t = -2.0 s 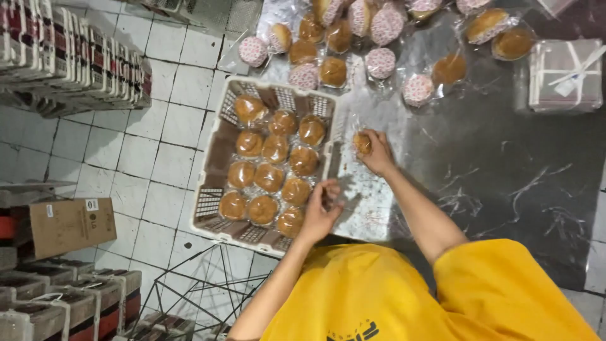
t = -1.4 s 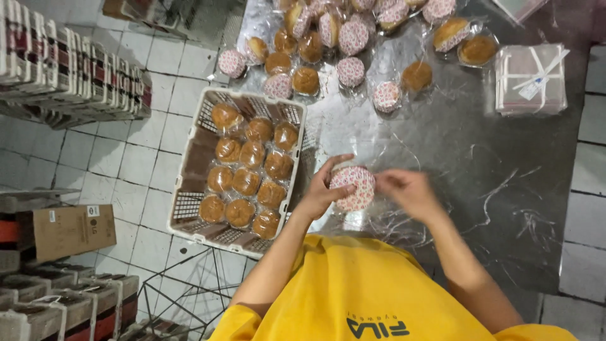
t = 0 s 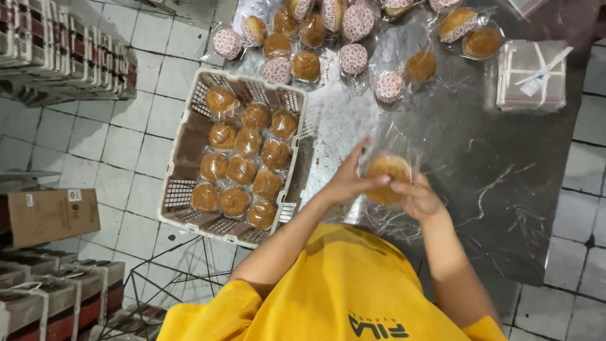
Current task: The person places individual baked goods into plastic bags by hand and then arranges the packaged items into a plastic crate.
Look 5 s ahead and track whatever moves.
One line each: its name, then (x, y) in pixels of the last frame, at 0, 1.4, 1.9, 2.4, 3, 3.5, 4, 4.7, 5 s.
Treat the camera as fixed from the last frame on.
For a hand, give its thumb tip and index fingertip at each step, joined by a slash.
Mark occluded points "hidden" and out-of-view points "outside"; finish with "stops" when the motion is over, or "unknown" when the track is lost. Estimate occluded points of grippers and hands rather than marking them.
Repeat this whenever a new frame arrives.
bagged round bun: (388, 178) (282, 134) (250, 104) stops
bagged round bun: hidden (390, 142) (390, 142) (390, 142) (311, 154) (289, 118) (284, 111) stops
bagged round bun: (305, 65) (305, 65) (305, 65) (305, 65) (305, 65) (305, 65) (321, 68) (223, 135) (218, 137)
bagged round bun: (353, 59) (353, 59) (353, 59) (353, 59) (353, 59) (353, 59) (353, 59) (350, 58) (358, 94)
left hand: (394, 185)/(373, 138) (286, 160)/(282, 151) (224, 116)/(231, 104) (235, 139)/(244, 96) (313, 157)/(302, 134) (296, 125)/(281, 99) (293, 118)/(279, 93) (218, 135)/(201, 122) (248, 132)/(235, 116)
right hand: (384, 186)/(388, 162) (269, 156)/(283, 115) (235, 112)/(262, 95) (307, 113)/(307, 92) (333, 144)/(323, 141) (340, 97)/(342, 96) (302, 61)/(319, 61) (339, 66)/(355, 45) (369, 96)/(362, 85)

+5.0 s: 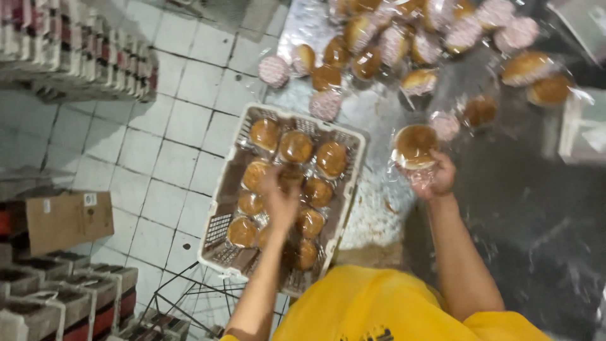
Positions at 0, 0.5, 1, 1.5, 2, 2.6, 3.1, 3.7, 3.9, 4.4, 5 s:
bagged round bun: (415, 145) (392, 230) (421, 282) (417, 289) (424, 244) (461, 252) (425, 236) (375, 204) stops
bagged round bun: (326, 79) (326, 79) (326, 79) (326, 79) (326, 79) (326, 79) (326, 79) (326, 79) (326, 79) (385, 137) (419, 180)
bagged round bun: (274, 70) (274, 70) (274, 70) (274, 70) (274, 70) (274, 70) (274, 70) (271, 71) (273, 72) (364, 102) (416, 146)
bagged round bun: (303, 60) (303, 60) (303, 60) (303, 60) (303, 60) (303, 60) (303, 60) (303, 60) (303, 60) (388, 101) (450, 159)
left hand: (296, 181)/(285, 164) (384, 250)/(379, 209) (429, 292)/(424, 234) (420, 294)/(419, 245) (449, 282)/(419, 223) (455, 209)/(452, 208) (405, 241)/(401, 230) (287, 58)/(259, 51) (292, 60)/(262, 57) (394, 107)/(371, 89) (472, 191)/(474, 194)
right hand: (431, 153)/(421, 136) (395, 246)/(408, 217) (425, 246)/(428, 241) (553, 227)/(537, 238) (412, 277)/(431, 230) (507, 221)/(513, 224) (436, 238)/(440, 236) (365, 102)/(371, 92) (307, 54)/(307, 37) (409, 120)/(406, 104) (478, 231)/(522, 191)

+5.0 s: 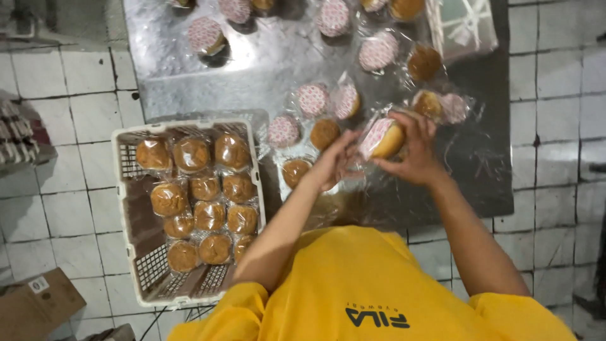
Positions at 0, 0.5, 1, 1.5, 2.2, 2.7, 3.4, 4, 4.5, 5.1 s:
bagged round bun: (383, 138) (414, 187) (495, 218) (491, 225) (419, 185) (381, 205) (323, 200) stops
bagged round bun: (283, 131) (283, 131) (283, 131) (283, 131) (283, 131) (283, 131) (283, 131) (328, 178) (404, 197) (424, 215)
left hand: (348, 132)/(362, 131) (419, 204)/(387, 161) (487, 224)/(465, 165) (482, 228)/(468, 173) (429, 200)/(374, 153) (348, 181)/(347, 182) (318, 215)/(321, 217) (287, 186)/(329, 173) (417, 230)/(391, 156) (402, 210)/(414, 186)
right hand: (375, 164)/(393, 114) (420, 199)/(418, 169) (475, 170)/(478, 164) outside (409, 190)/(413, 157) (395, 164)/(401, 164) (302, 158)/(302, 142) (338, 200)/(318, 174) (424, 196)/(429, 165) (442, 207)/(445, 200)

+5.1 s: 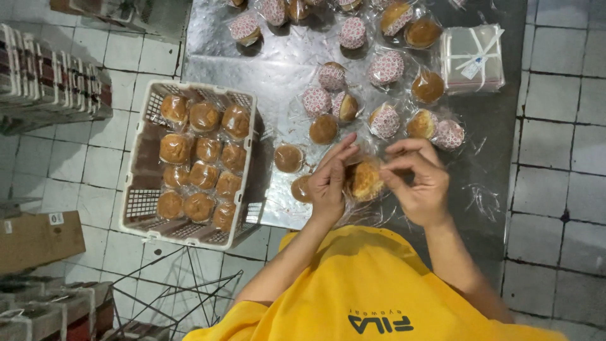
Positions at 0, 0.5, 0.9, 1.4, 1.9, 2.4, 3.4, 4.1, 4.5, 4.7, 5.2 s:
bagged round bun: (365, 180) (373, 191) (374, 193) (375, 197) (383, 206) (372, 202) (411, 211) (376, 197) (368, 198) (339, 173) (199, 146)
left hand: (337, 160)/(357, 147) (384, 219)/(370, 160) (370, 206)/(363, 148) (375, 206)/(365, 152) (386, 210)/(379, 145) (372, 202)/(375, 154) (390, 174)/(392, 174) (353, 176)/(352, 176) (354, 197)/(349, 194) (336, 194)/(334, 181) (191, 160)/(177, 138)
right hand: (377, 170)/(382, 166) (415, 144)/(430, 143) (389, 170)/(383, 157) (380, 196)/(376, 179) (389, 160)/(389, 151) (603, 179)/(582, 176) (437, 215)/(407, 179) (398, 172)/(407, 174) (383, 199)/(386, 200) (327, 206)/(341, 156) (183, 158)/(205, 136)

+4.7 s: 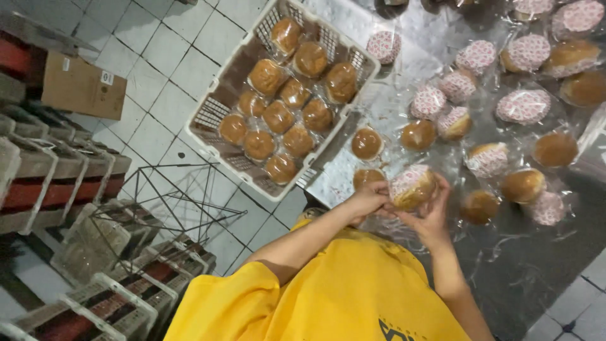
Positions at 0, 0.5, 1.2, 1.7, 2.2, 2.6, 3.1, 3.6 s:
bagged round bun: (366, 143) (366, 143) (378, 129) (344, 119) (314, 110) stops
bagged round bun: (368, 179) (368, 179) (368, 179) (369, 178) (369, 176) (393, 169) (253, 113) (246, 106)
bagged round bun: (413, 187) (289, 87) (286, 91) stops
bagged round bun: (418, 134) (418, 134) (418, 134) (418, 134) (418, 134) (418, 134) (410, 135) (405, 159)
left hand: (394, 202)/(398, 189) (273, 95)/(271, 67) (297, 127)/(313, 97) (305, 137)/(316, 96) (358, 180)/(354, 139) (388, 186)/(389, 161) (249, 113)/(241, 112) (317, 135)/(305, 122)
right hand: (391, 215)/(434, 175) (270, 91)/(300, 79) (375, 119)/(388, 122) (314, 103)/(326, 93) (356, 186)/(379, 165) (413, 186)/(440, 171) (399, 132)/(427, 114) (393, 155)/(415, 151)

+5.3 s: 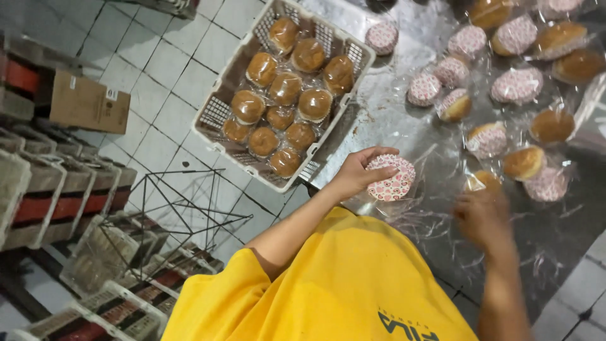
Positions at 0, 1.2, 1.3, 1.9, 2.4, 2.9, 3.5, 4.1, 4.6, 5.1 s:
bagged round bun: (247, 105) (247, 105) (247, 105) (247, 105) (247, 105) (247, 105) (247, 105) (242, 92) (251, 78) (262, 77)
bagged round bun: (389, 177) (375, 215) (374, 217) (374, 179) (378, 169) (376, 153) (378, 144) (274, 116) (282, 113) (282, 113)
bagged round bun: (424, 89) (424, 89) (424, 89) (424, 89) (424, 89) (424, 89) (424, 89) (424, 89) (424, 89) (403, 109)
left hand: (396, 171)/(397, 152) (362, 194)/(356, 193) (361, 203)/(358, 202) (360, 163)/(363, 157) (360, 135)/(362, 137) (357, 133)/(358, 136) (360, 151)/(362, 144) (250, 118)/(246, 90) (263, 110)/(256, 86) (382, 156)/(370, 128)
right hand: (466, 215)/(456, 196) (393, 208)/(396, 211) (387, 219)/(392, 217) (389, 181)/(393, 180) (404, 148)/(410, 145) (393, 137)/(400, 143) (385, 150)/(397, 133) (266, 131)/(271, 97) (314, 84)/(319, 80) (392, 114)/(412, 97)

